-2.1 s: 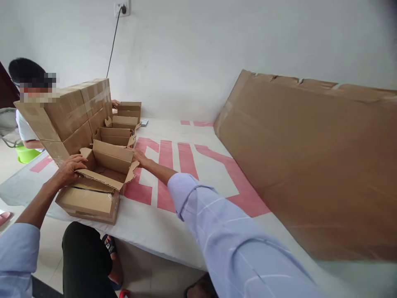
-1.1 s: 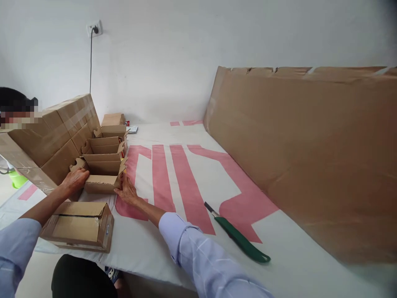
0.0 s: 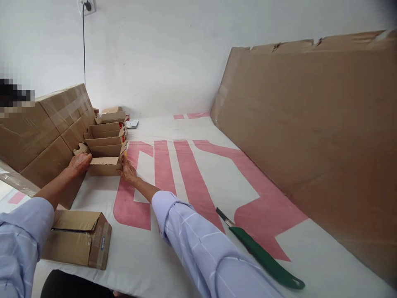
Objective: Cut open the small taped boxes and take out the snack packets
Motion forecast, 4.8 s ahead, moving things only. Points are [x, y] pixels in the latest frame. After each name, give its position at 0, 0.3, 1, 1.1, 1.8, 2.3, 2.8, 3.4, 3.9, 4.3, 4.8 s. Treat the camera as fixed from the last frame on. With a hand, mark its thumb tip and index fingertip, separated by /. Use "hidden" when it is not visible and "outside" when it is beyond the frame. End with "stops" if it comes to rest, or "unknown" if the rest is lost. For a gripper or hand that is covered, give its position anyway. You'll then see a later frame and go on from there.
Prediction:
small cardboard box: [76, 238] [76, 238] [76, 238] [76, 238] [126, 227] [129, 228] [131, 229] [131, 231] [132, 229] [132, 228] [130, 225]
green-handled knife: [259, 252] [259, 252] [259, 252] [259, 252] [251, 248] outside [92, 277] [92, 265] [87, 254] [82, 253] [83, 264]
left hand: [88, 164]/[90, 162] [91, 161]/[91, 160] [87, 169]/[90, 154] [68, 186]/[73, 167] [85, 246]/[81, 227] [91, 246]/[89, 227] [92, 247]/[91, 231] [85, 248]/[90, 234] [86, 245]/[93, 225] [86, 244]/[94, 222] [85, 237]/[94, 221]
right hand: [117, 171]/[122, 155] [118, 168]/[123, 153] [133, 174]/[132, 167] [153, 186]/[152, 178] [238, 228]/[239, 237] [146, 245]/[146, 243] [115, 237]/[119, 241] [115, 230]/[116, 232] [107, 224]/[109, 223] [102, 222]/[109, 219] [105, 225]/[113, 220]

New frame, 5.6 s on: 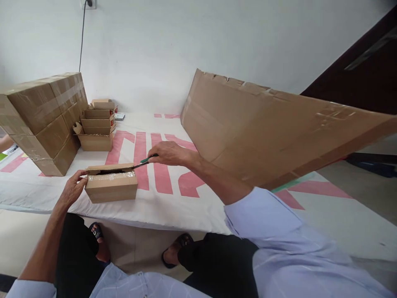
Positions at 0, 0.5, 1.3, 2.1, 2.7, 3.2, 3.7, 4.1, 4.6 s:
small cardboard box: [112, 183] [111, 182] [112, 180] [119, 191] [120, 192] [119, 187] [119, 183] [120, 180] [128, 180]
green-handled knife: [146, 161] [183, 189] [191, 194] stops
left hand: [86, 177]/[89, 174] [89, 170]/[93, 169] [92, 192]/[95, 164] [96, 209]/[99, 174] [99, 214]/[102, 176] [98, 203]/[98, 167] [100, 190]/[97, 161] [100, 175]/[103, 160] [101, 177]/[97, 160]
right hand: [150, 161]/[154, 164] [184, 191]/[183, 188] [125, 188]/[125, 172] [131, 198]/[123, 173] [132, 196]/[125, 172] [131, 193]/[129, 164] [131, 187]/[131, 158] [136, 172]/[132, 160] [152, 172]/[147, 166]

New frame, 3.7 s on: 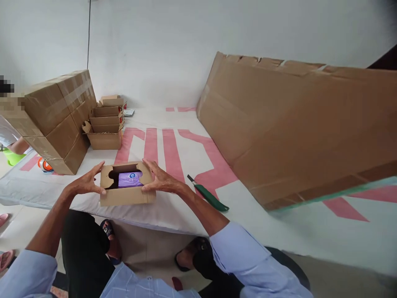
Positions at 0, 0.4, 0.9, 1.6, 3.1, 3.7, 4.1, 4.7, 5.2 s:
small cardboard box: [127, 183] [129, 180] [137, 180] [138, 181] [139, 185] stops
purple snack packet: [130, 179] [130, 179] [130, 179] [139, 181] [124, 152] [125, 152] [125, 152] [125, 152] [102, 121]
left hand: [108, 190]/[105, 160] [108, 175]/[111, 160] [109, 177]/[105, 159] [114, 181]/[114, 171] [113, 165]/[116, 148] [115, 166]/[118, 148] [115, 166]/[119, 148] [115, 165]/[118, 149] [96, 134]/[88, 115]
right hand: [140, 188]/[140, 157] [145, 172]/[141, 159] [162, 172]/[157, 166] [149, 185]/[145, 179] [135, 157]/[132, 151] [137, 156]/[132, 151] [137, 156]/[132, 151] [137, 157]/[132, 150] [119, 141]/[117, 125]

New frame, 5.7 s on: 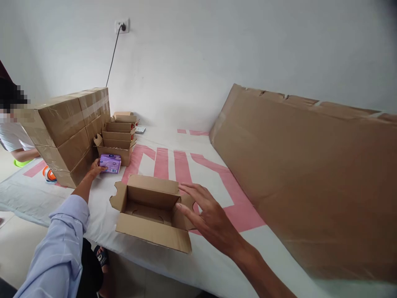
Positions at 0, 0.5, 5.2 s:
small cardboard box: [153, 212] [154, 212] [112, 155]
right hand: [179, 202]/[174, 188] [184, 223]/[198, 203] unknown

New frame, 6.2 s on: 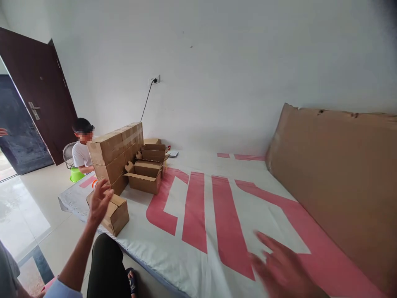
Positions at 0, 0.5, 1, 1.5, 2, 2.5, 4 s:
small cardboard box: [112, 212] [112, 212] [116, 209] [159, 219] [160, 220] [160, 221] [159, 226]
green-handled knife: hidden hidden outside outside outside outside [159, 205]
left hand: [113, 191]/[107, 180] [136, 168]/[136, 169] [106, 195]/[104, 200] [138, 209]/[139, 206] [141, 205]/[140, 207] [140, 204]/[139, 208] [142, 209]/[143, 207]
right hand: [225, 244]/[226, 221] [155, 165]/[160, 154] [128, 238]/[139, 211] [179, 241]/[183, 222] outside outside [164, 210]/[160, 211]

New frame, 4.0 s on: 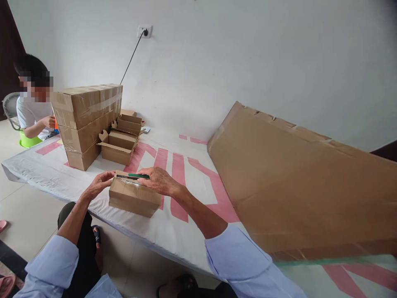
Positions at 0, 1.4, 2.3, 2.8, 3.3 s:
small cardboard box: [135, 195] [138, 191] [137, 187] [141, 188] [144, 190]
green-handled knife: [140, 176] [190, 182] [223, 232] [223, 232] hidden
left hand: [116, 180]/[116, 178] [118, 178]/[121, 171] [118, 196]/[124, 166] [124, 191]/[127, 169] [114, 176]/[112, 168]
right hand: [140, 180]/[134, 181] [189, 182]/[190, 187] [146, 211]/[151, 182] [152, 187]/[153, 187] [147, 193]/[158, 199]

